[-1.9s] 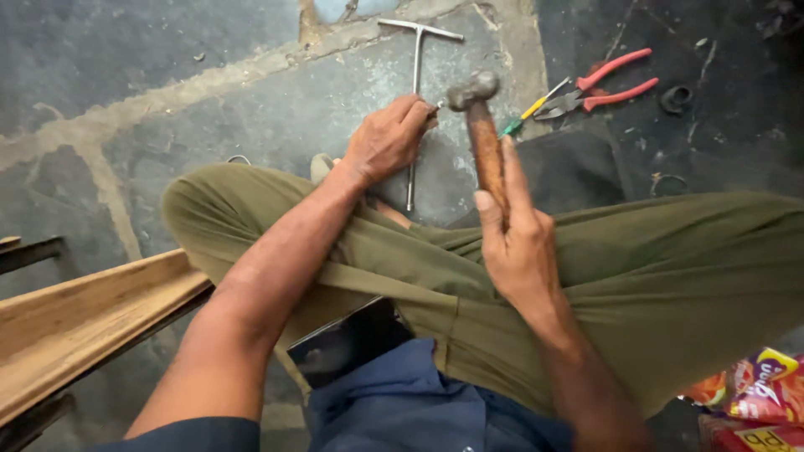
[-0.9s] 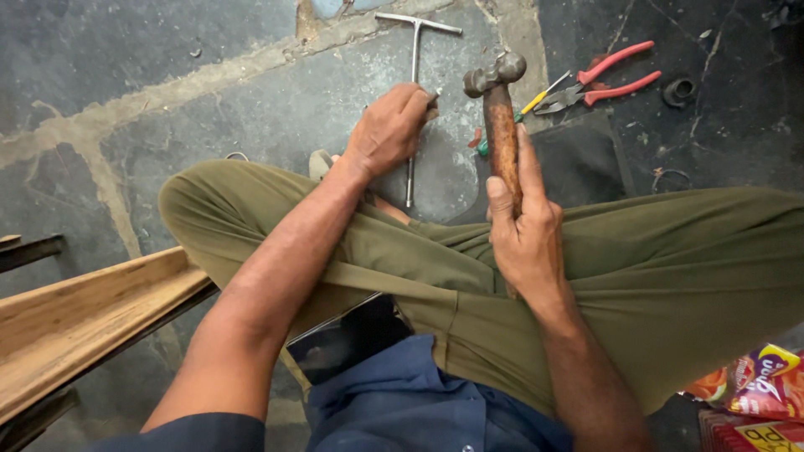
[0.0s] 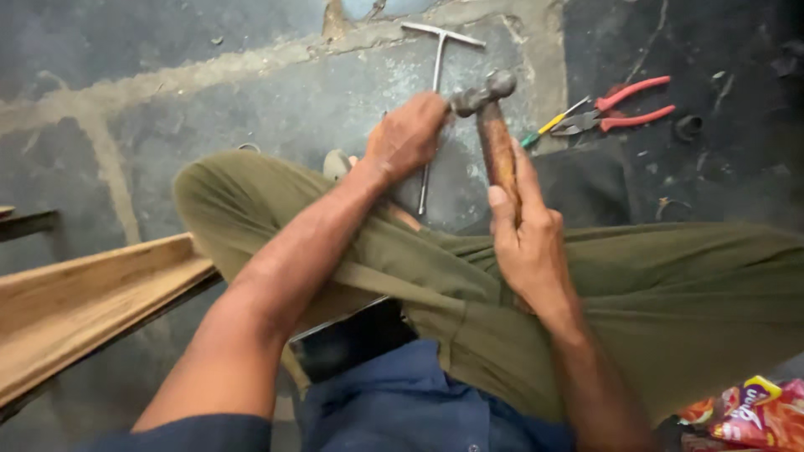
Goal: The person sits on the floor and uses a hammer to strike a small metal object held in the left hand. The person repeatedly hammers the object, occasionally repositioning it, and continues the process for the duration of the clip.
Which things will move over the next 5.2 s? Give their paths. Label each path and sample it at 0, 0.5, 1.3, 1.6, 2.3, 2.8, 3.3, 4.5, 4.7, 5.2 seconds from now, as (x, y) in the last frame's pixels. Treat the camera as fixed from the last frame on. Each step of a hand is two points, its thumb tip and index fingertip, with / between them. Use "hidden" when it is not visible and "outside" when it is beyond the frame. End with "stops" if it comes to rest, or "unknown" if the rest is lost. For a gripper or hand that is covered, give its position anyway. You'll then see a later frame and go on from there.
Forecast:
ball-peen hammer with wooden handle: (496, 143) (518, 138) (508, 142) (546, 129) (488, 146) (491, 141) (534, 133) (501, 139) (537, 129) (524, 133)
small thin metal punch: (447, 109) (446, 103) (453, 114) (433, 93) (444, 113) (440, 107) (440, 96) (447, 110) (429, 84) (431, 96)
left hand: (444, 120)/(442, 111) (444, 123)/(438, 119) (449, 132)/(443, 124) (434, 115)/(430, 108) (445, 129)/(440, 117) (433, 119)/(432, 113) (440, 115)/(435, 111) (444, 123)/(442, 113) (427, 108)/(429, 104) (434, 110)/(428, 106)
right hand: (499, 191)/(527, 144) (507, 187)/(540, 138) (542, 202)/(579, 146) (528, 178)/(565, 129) (489, 190)/(515, 138) (490, 192)/(515, 142) (524, 177)/(555, 129) (494, 181)/(526, 136) (520, 176)/(557, 129) (512, 178)/(546, 133)

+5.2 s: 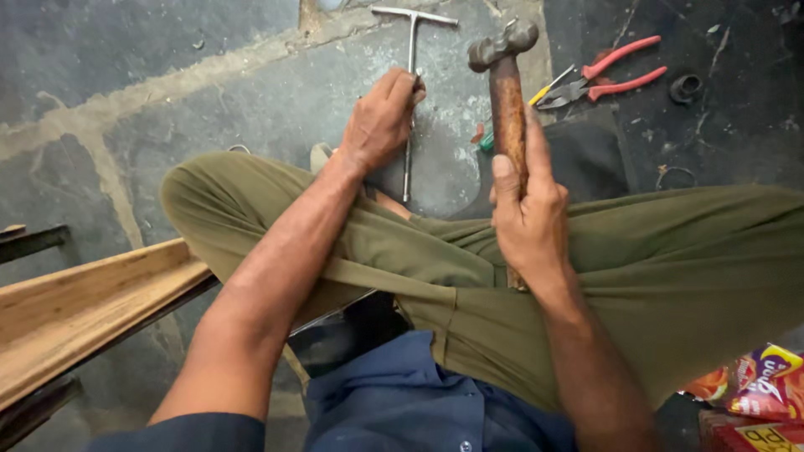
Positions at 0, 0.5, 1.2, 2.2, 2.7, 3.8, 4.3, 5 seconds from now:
ball-peen hammer with wooden handle: (507, 108) (549, 121) (506, 104) (486, 108) (486, 109) (465, 98) (492, 101) (456, 101)
small thin metal punch: (416, 80) (431, 92) (403, 78) (398, 73) (395, 67) (413, 82) (404, 69) (416, 78)
left hand: (420, 95)/(413, 91) (433, 105)/(426, 93) (411, 89)/(402, 88) (406, 86)/(399, 83) (406, 79)/(398, 75) (420, 88)/(412, 82) (411, 80)/(404, 76) (420, 90)/(416, 83)
right hand: (498, 156)/(532, 107) (520, 175)/(578, 109) (496, 154)/(532, 104) (481, 161)/(515, 106) (482, 157)/(513, 104) (468, 152)/(499, 94) (486, 151)/(517, 102) (454, 145)/(490, 85)

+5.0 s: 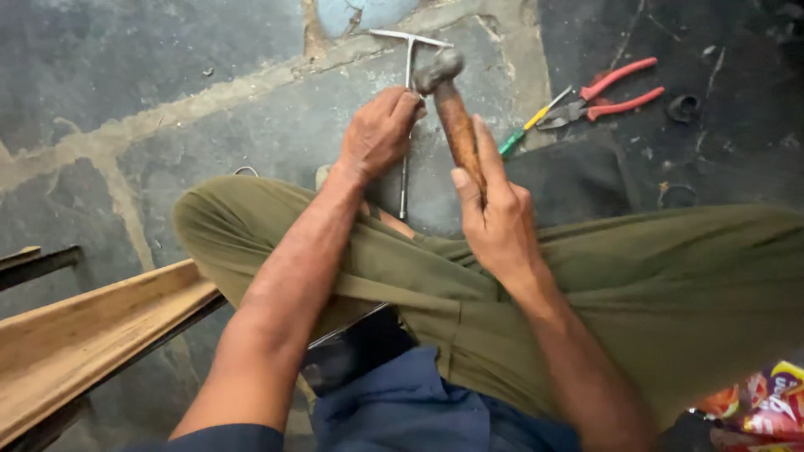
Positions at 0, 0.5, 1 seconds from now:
ball-peen hammer with wooden handle: (457, 126) (510, 117) (505, 119)
small thin metal punch: (418, 100) (358, 61) (350, 46)
left hand: (422, 112)/(418, 104) (380, 98)/(369, 83) (360, 66)/(373, 73)
right hand: (456, 167)/(490, 110) (496, 157)/(527, 112) (493, 159)/(521, 113)

